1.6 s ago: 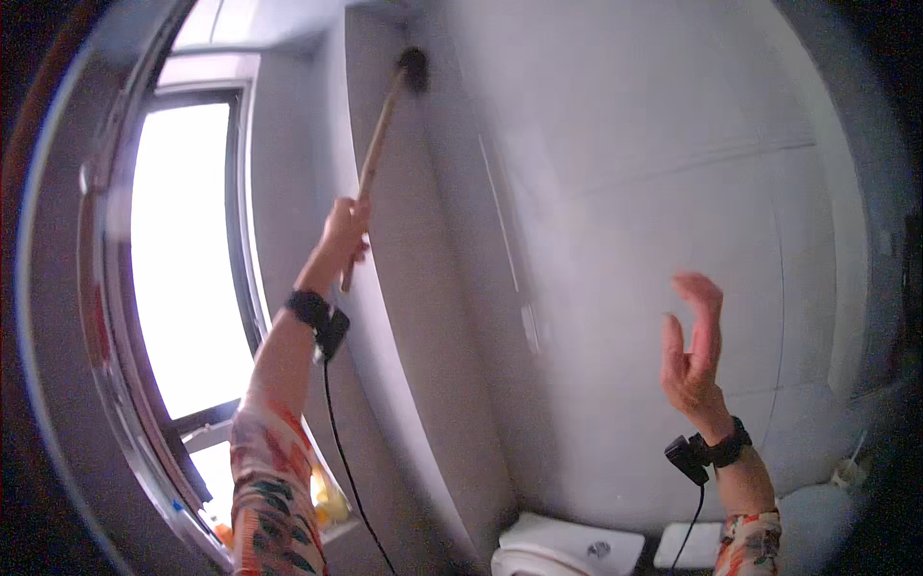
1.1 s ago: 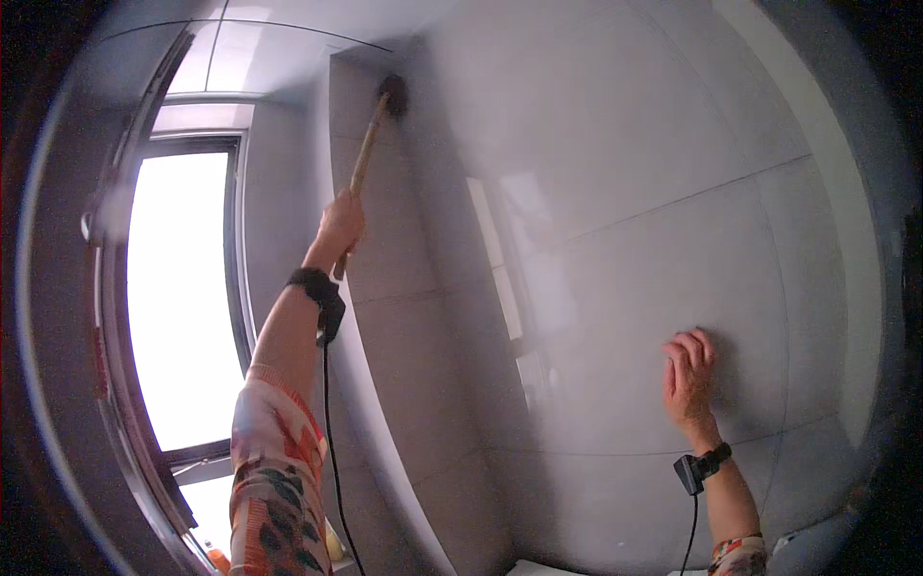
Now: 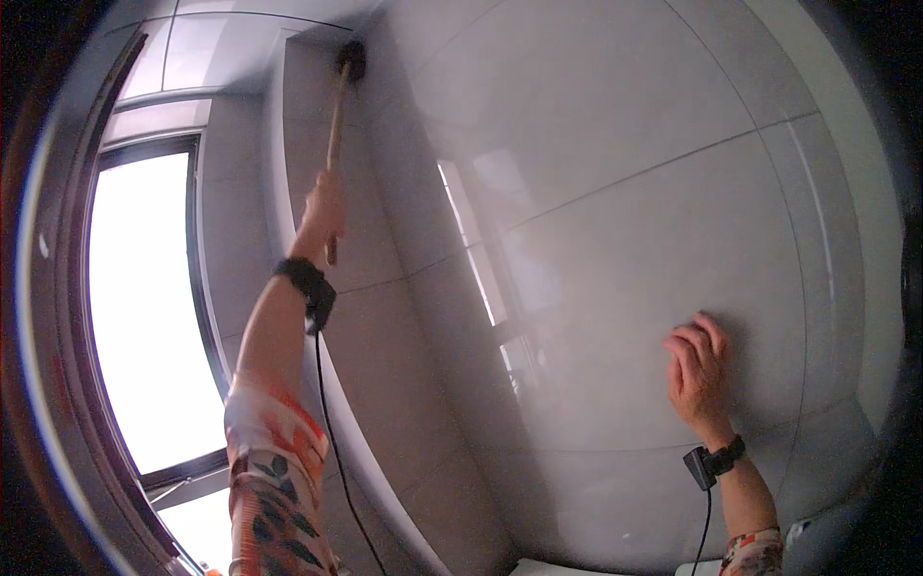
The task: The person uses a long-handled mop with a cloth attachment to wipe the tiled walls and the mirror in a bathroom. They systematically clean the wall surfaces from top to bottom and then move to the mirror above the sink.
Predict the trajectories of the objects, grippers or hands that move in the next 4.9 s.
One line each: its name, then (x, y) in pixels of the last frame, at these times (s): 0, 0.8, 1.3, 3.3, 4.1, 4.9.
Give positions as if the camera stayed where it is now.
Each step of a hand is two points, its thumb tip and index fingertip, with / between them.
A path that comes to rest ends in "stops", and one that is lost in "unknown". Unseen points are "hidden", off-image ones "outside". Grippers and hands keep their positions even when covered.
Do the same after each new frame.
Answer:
wooden-handled mop with dark brown cloth: (335, 141) (383, 271) (343, 107) (384, 164) (410, 178) (378, 52)
left hand: (341, 178)/(339, 194) (391, 369)/(408, 371) (342, 138)/(353, 158) (385, 240)/(407, 265) (439, 293)/(425, 287) (388, 113)/(379, 112)
right hand: (681, 359)/(675, 343) (700, 330)/(694, 319) (700, 343)/(703, 317) (699, 332)/(695, 318) (704, 329)/(702, 312) (696, 330)/(698, 322)

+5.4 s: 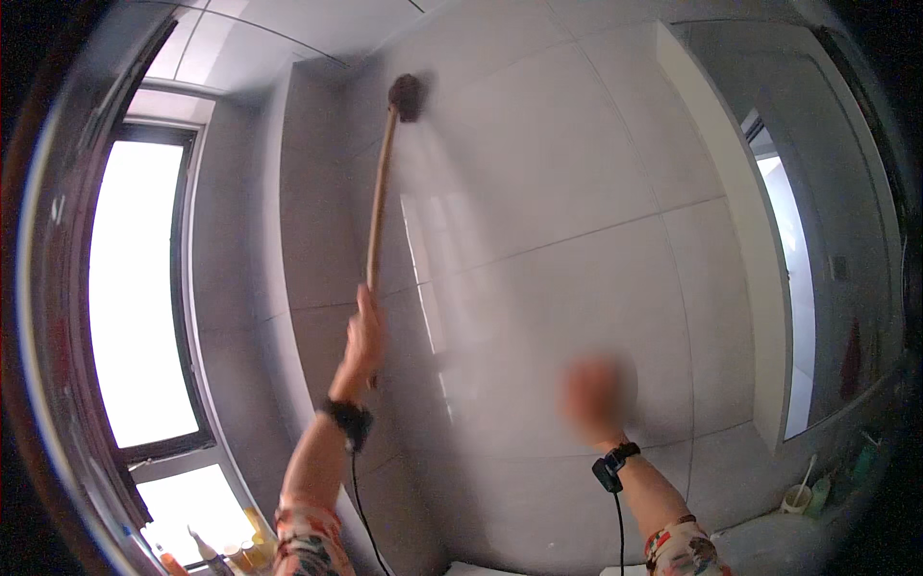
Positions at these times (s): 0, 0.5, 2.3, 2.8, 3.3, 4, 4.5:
wooden-handled mop with dark brown cloth: (378, 219) (436, 392) (444, 367) (429, 259) (422, 117) (418, 145) (459, 355)
left hand: (369, 296)/(373, 304) (445, 531)/(425, 511) (468, 501)/(459, 490) (437, 364)/(417, 343) (407, 168)/(412, 193) (418, 206)/(417, 217) (476, 494)/(448, 470)
right hand: (572, 386)/(576, 377) (582, 384)/(578, 379) (602, 359)/(600, 349) (607, 358)/(606, 350) (600, 360)/(596, 349) stops

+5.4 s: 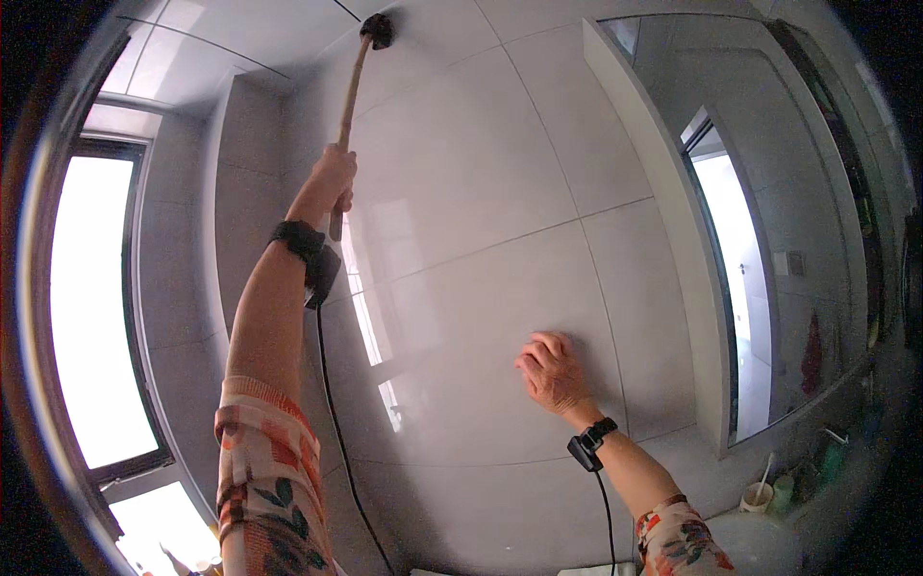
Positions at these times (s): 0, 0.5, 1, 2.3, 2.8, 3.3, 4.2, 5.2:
wooden-handled mop with dark brown cloth: (348, 112) (393, 214) (423, 339) (403, 177) (455, 301) (501, 309) (547, 94) (571, 271)
left hand: (356, 149)/(352, 170) (401, 300)/(404, 311) (451, 492)/(427, 470) (415, 258)/(409, 262) (504, 435)/(489, 422) (552, 452)/(542, 445) outside outside
right hand: (532, 366)/(531, 361) (530, 367)/(530, 360) (528, 363)/(531, 359) (527, 369)/(524, 362) (519, 452)/(518, 429) (543, 499)/(557, 466) (595, 195)/(600, 157) (614, 457)/(632, 416)

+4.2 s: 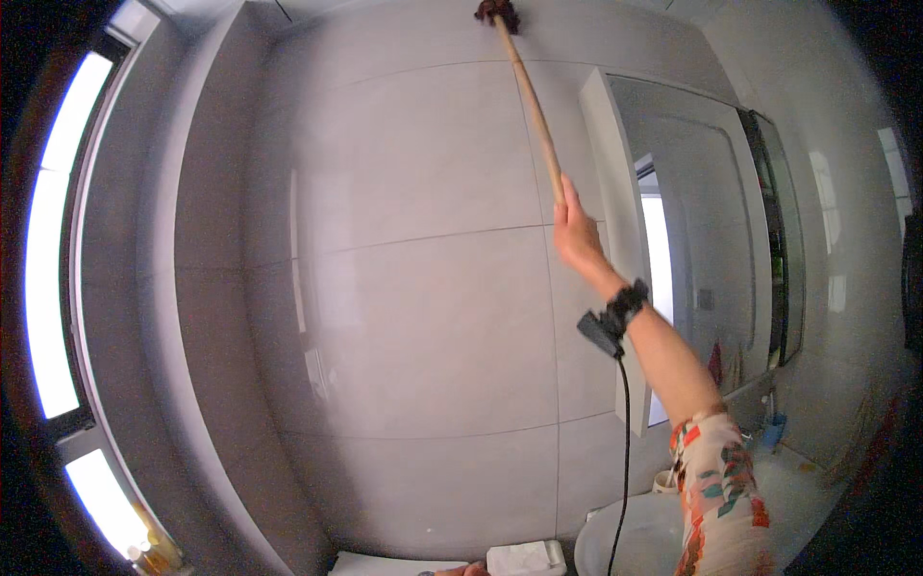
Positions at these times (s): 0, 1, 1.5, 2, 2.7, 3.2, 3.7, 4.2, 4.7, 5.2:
wooden-handled mop with dark brown cloth: (538, 115) (520, 263) (487, 154) (524, 127) (571, 299) (551, 101) (533, 110) (593, 266) (567, 97) (575, 83)
left hand: outside/(475, 575) outside outside outside outside outside outside outside outside outside
right hand: (554, 205)/(564, 177) (547, 427)/(563, 391) (518, 258)/(529, 225) (550, 224)/(561, 194) (581, 456)/(601, 423) (573, 178)/(581, 151) (562, 183)/(569, 160) (604, 419)/(620, 386) (592, 171)/(601, 144) (606, 148)/(607, 126)

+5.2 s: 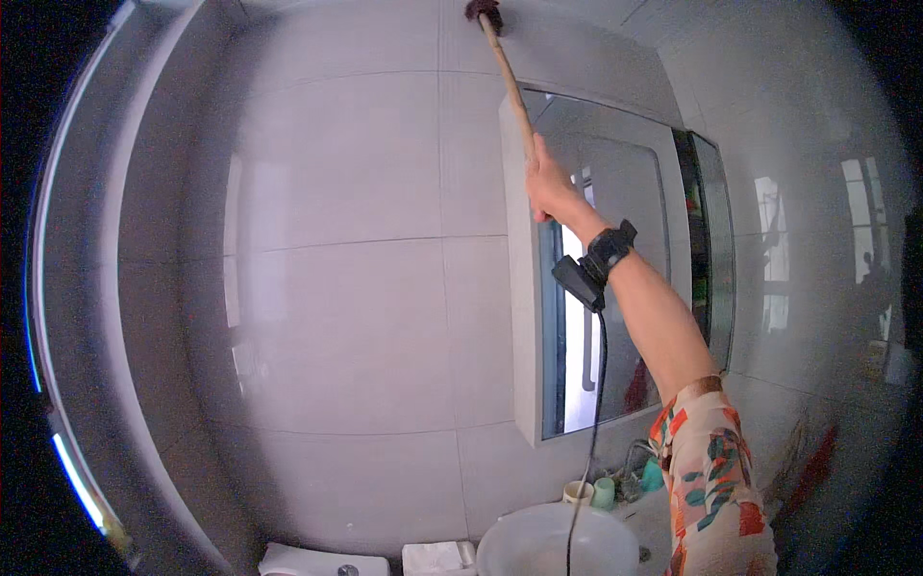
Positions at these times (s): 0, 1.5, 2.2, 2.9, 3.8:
wooden-handled mop with dark brown cloth: (513, 92) (633, 119) (577, 95) (604, 128) (633, 120)
left hand: outside outside outside outside (573, 572)/outside
right hand: (536, 160)/(542, 138) (725, 152)/(712, 140) (609, 138)/(608, 131) (643, 185)/(643, 168) (673, 165)/(667, 146)

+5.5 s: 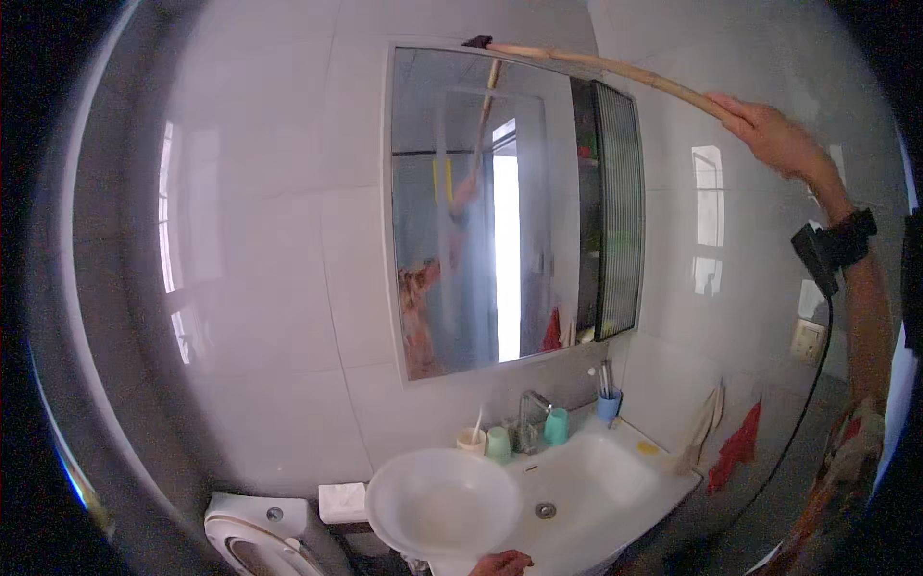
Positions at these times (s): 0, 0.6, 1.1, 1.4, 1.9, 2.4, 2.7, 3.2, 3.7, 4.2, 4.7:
wooden-handled mop with dark brown cloth: (632, 72) (586, 85) (532, 30) (541, 44) (603, 91) (597, 82) (623, 97) (588, 52) (576, 45) (619, 83) (632, 95)
left hand: (520, 556)/(527, 561) (520, 551)/(523, 553) (495, 555)/(500, 559) (498, 566)/(505, 566) (505, 573)/outside outside (514, 560)/(518, 562) (525, 551)/(528, 552) (539, 545)/(540, 547) (546, 555)/(547, 555) outside
right hand: (721, 113)/(705, 86) (646, 151)/(642, 123) (561, 73)/(561, 62) (565, 87)/(566, 72) (643, 141)/(639, 116) (680, 137)/(671, 101) (685, 163)/(679, 132) (620, 96)/(619, 85) (605, 94)/(605, 75) (666, 140)/(664, 118) (690, 151)/(682, 125)

